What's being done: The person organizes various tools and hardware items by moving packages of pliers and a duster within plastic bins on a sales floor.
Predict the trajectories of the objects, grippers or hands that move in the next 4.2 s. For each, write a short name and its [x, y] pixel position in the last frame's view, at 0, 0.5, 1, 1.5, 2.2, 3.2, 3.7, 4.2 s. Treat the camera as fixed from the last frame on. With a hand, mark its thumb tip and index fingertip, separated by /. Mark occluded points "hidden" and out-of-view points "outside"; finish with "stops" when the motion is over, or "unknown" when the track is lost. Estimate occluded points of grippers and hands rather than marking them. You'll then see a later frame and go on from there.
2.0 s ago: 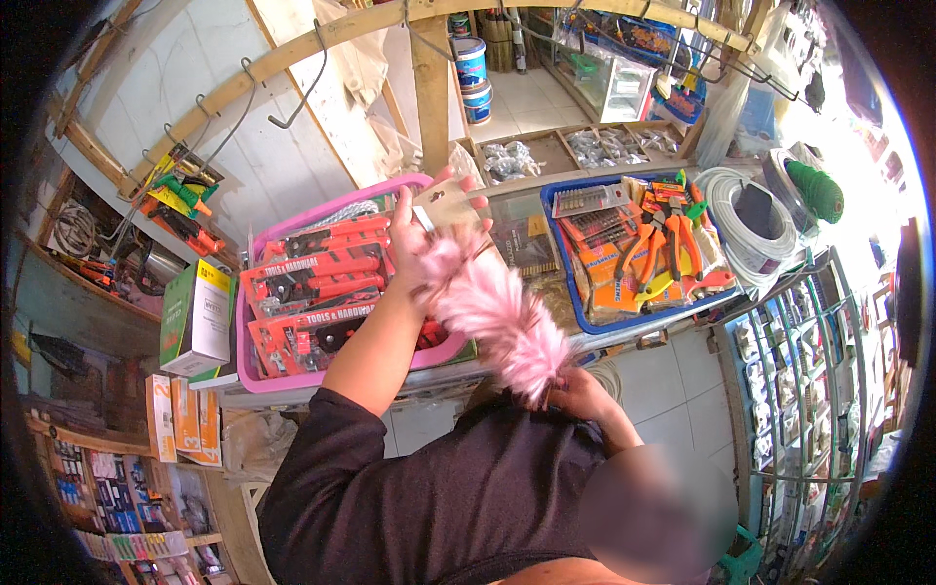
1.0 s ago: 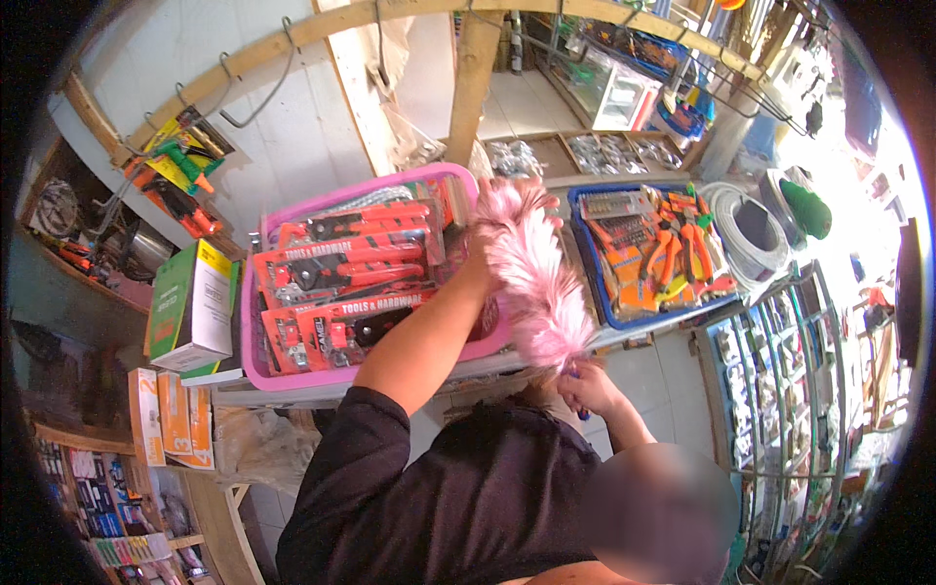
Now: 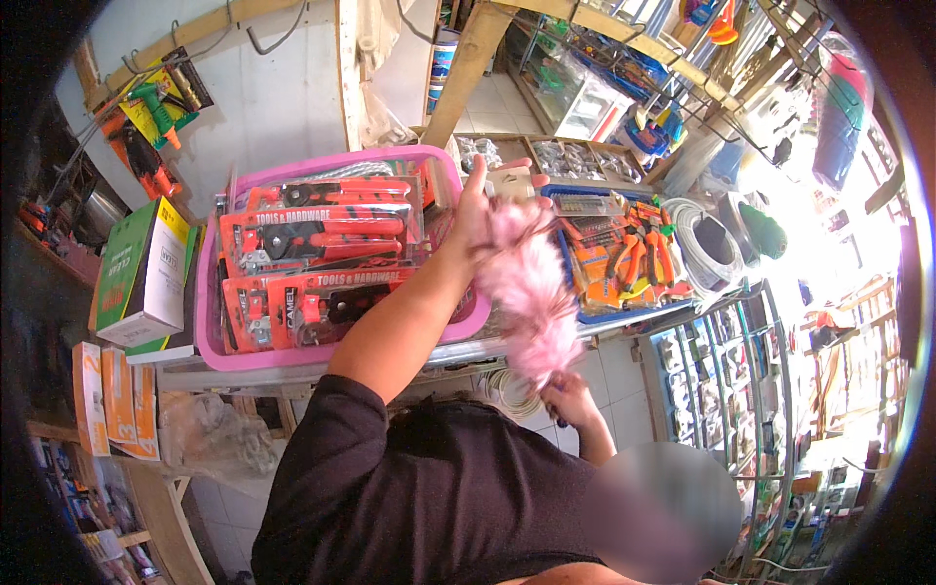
pink feather duster: [529, 292] [534, 257] [539, 269] [541, 300] [547, 271] [546, 256] [546, 296] [531, 297]
black carded pack with brass fitting: [510, 197] [507, 195] [504, 192] [500, 189] [507, 174] [503, 188] stops
left hand: [478, 153]/[531, 161] [488, 150]/[549, 160] [482, 146]/[544, 158] [456, 139]/[508, 139] [473, 138]/[529, 146] [470, 144]/[542, 153] [462, 144]/[514, 147] [461, 142]/[512, 143]
right hand: [543, 383]/[545, 387] [538, 355]/[545, 366] [541, 367]/[547, 380] [548, 390]/[551, 397] [546, 366]/[554, 377] [542, 358]/[543, 367] [553, 393]/[552, 398] [543, 394]/[546, 397]

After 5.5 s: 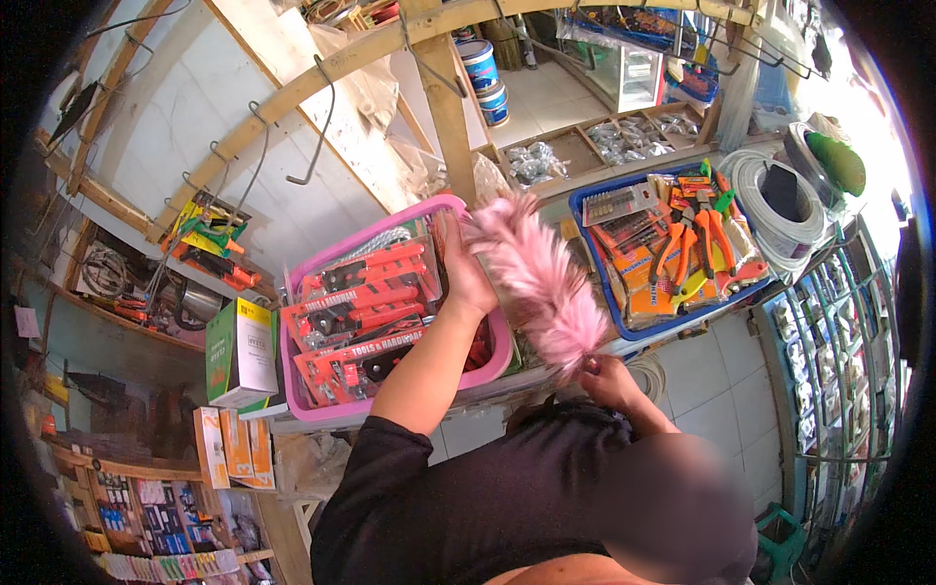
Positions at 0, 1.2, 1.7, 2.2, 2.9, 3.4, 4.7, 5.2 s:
black carded pack with brass fitting: [477, 260] [482, 257] [478, 254] [477, 257] [472, 242] [478, 235] hidden [490, 238]
right hand: [582, 377]/[582, 375] [592, 377]/[590, 371] [572, 369]/[573, 369] [574, 374]/[575, 371] [597, 391]/[594, 381] [594, 390]/[593, 382] [582, 377]/[578, 368] [599, 385]/[595, 375]

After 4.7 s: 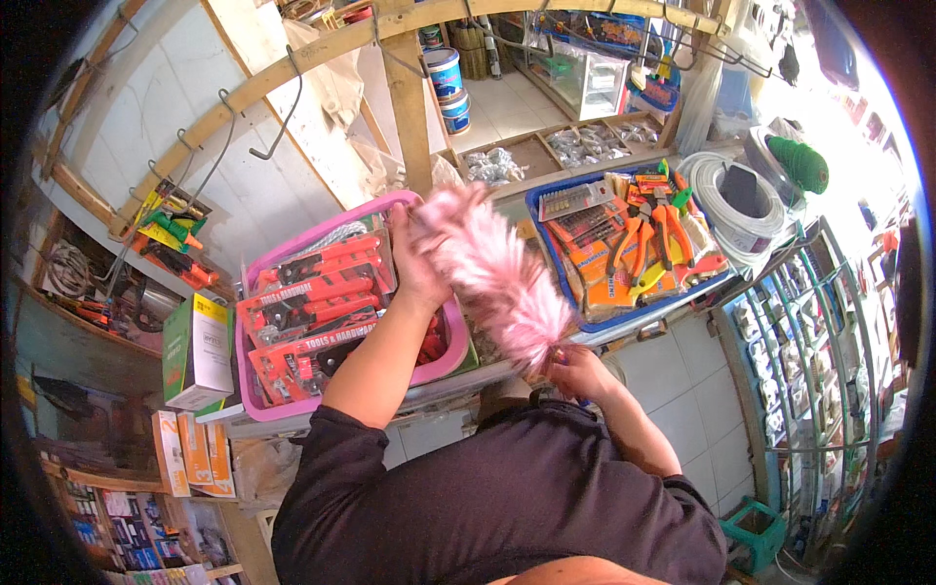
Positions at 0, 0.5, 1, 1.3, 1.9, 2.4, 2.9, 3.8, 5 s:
pink feather duster: [494, 278] [498, 301] [484, 326] [484, 320] [471, 271] [438, 259] [467, 286] [495, 261] [342, 364]
black carded pack with brass fitting: hidden [446, 228] [446, 232] [443, 228] [431, 246] [423, 230] [416, 215] [431, 252] [305, 356]
left hand: [396, 200]/[460, 180] [402, 202]/[457, 190] [391, 198]/[446, 182] [393, 197]/[448, 184] [400, 194]/[451, 181] [384, 192]/[430, 180] [379, 195]/[434, 180] [395, 199]/[440, 190] [333, 377]/[318, 319]
right hand: [540, 371]/[537, 363] [559, 380]/[554, 370] [574, 387]/[579, 390] [566, 388]/[570, 390] [540, 366]/[542, 371] [528, 356]/[530, 361] [533, 371]/[535, 370] [533, 351]/[539, 357] [529, 314]/[537, 303]

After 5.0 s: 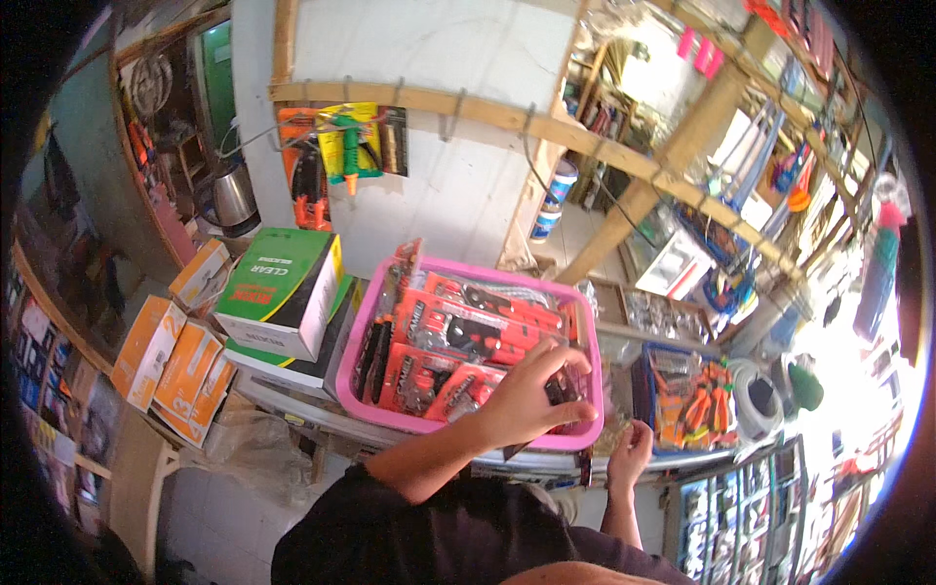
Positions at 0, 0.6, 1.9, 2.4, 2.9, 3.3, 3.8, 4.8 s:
black carded pack with brass fitting: [553, 392] [412, 352] [322, 172] [316, 174] [333, 172] [361, 157] [393, 148] [391, 146]
left hand: [597, 420]/[584, 369] [450, 352]/[405, 301] [319, 163]/[299, 146] [318, 170]/[296, 152] [317, 145]/[303, 132] [335, 135]/[332, 134] [335, 134]/[337, 139] [371, 350]/[367, 337]
right hand: [625, 428]/[631, 422] [419, 404]/[426, 386] [331, 173]/[328, 185] [332, 171]/[331, 190] [353, 176]/[353, 195] [381, 161]/[383, 175] [402, 147]/[402, 160] [408, 223]/[414, 212]

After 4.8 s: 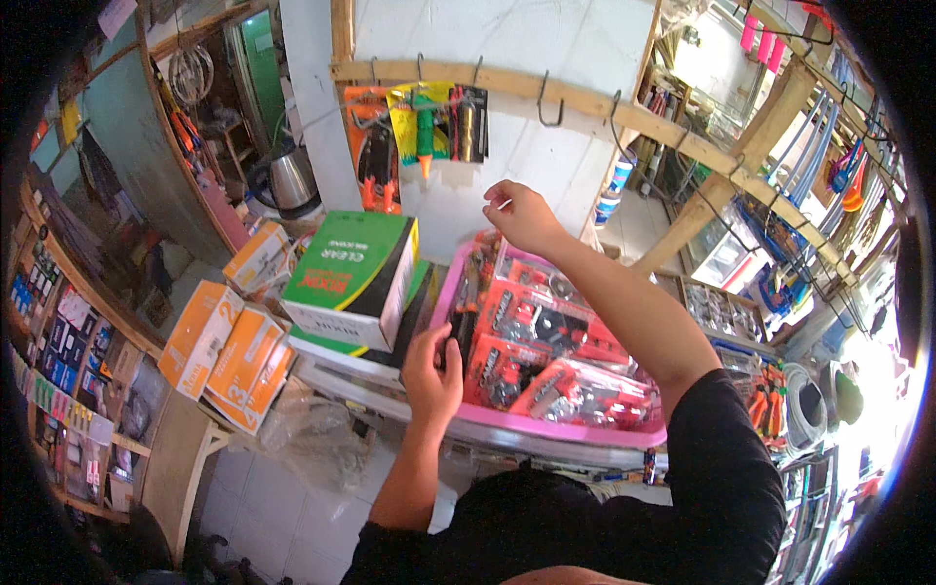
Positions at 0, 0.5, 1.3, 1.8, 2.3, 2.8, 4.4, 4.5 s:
red Camel pliers package: [588, 398] [544, 397] [580, 394] [581, 397] [581, 396] [588, 393] [595, 381] [597, 381]
left hand: [451, 343]/[447, 329] [433, 335]/[434, 327] [427, 335]/[428, 329] [437, 339]/[436, 332] [456, 351]/[454, 344] [411, 344]/[413, 333] [448, 378]/[436, 373] [448, 379]/[436, 370]
right hand: [489, 209]/[494, 197] [529, 400]/[521, 381] [569, 443]/[569, 434] [574, 446]/[572, 437] [573, 452]/[571, 439] [584, 446]/[583, 439] [506, 401]/[504, 385] [506, 400]/[503, 384]

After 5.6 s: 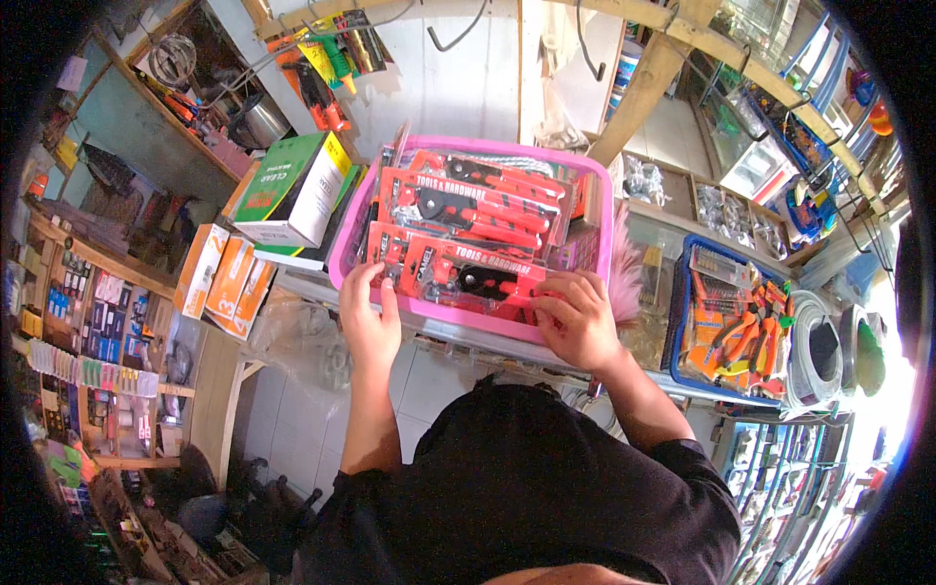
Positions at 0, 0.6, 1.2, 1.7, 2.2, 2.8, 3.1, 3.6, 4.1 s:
red Camel pliers package: [465, 212] [465, 212] [465, 212] [463, 210] [488, 164] [534, 163] [536, 176] [535, 175] [501, 181]
red Camel pliers package: [392, 254] [392, 254] [392, 254] [392, 254] [392, 254] [424, 242] [452, 221] [455, 223] [431, 234]
left hand: [386, 282]/[379, 267] [396, 260]/[397, 242] [391, 215]/[396, 206] [361, 206]/[366, 196] [360, 231]/[364, 220] [396, 219]/[392, 218] [426, 185]/[423, 183] [405, 187]/[417, 179] [359, 215]/[370, 216]
right hand: [546, 313]/[541, 303] [555, 321]/[554, 311] [556, 318]/[556, 309] [516, 218]/[520, 191] [539, 161]/[548, 164] [587, 161]/[592, 170] [586, 171]/[594, 177] [582, 175]/[593, 181] [549, 179]/[567, 181]

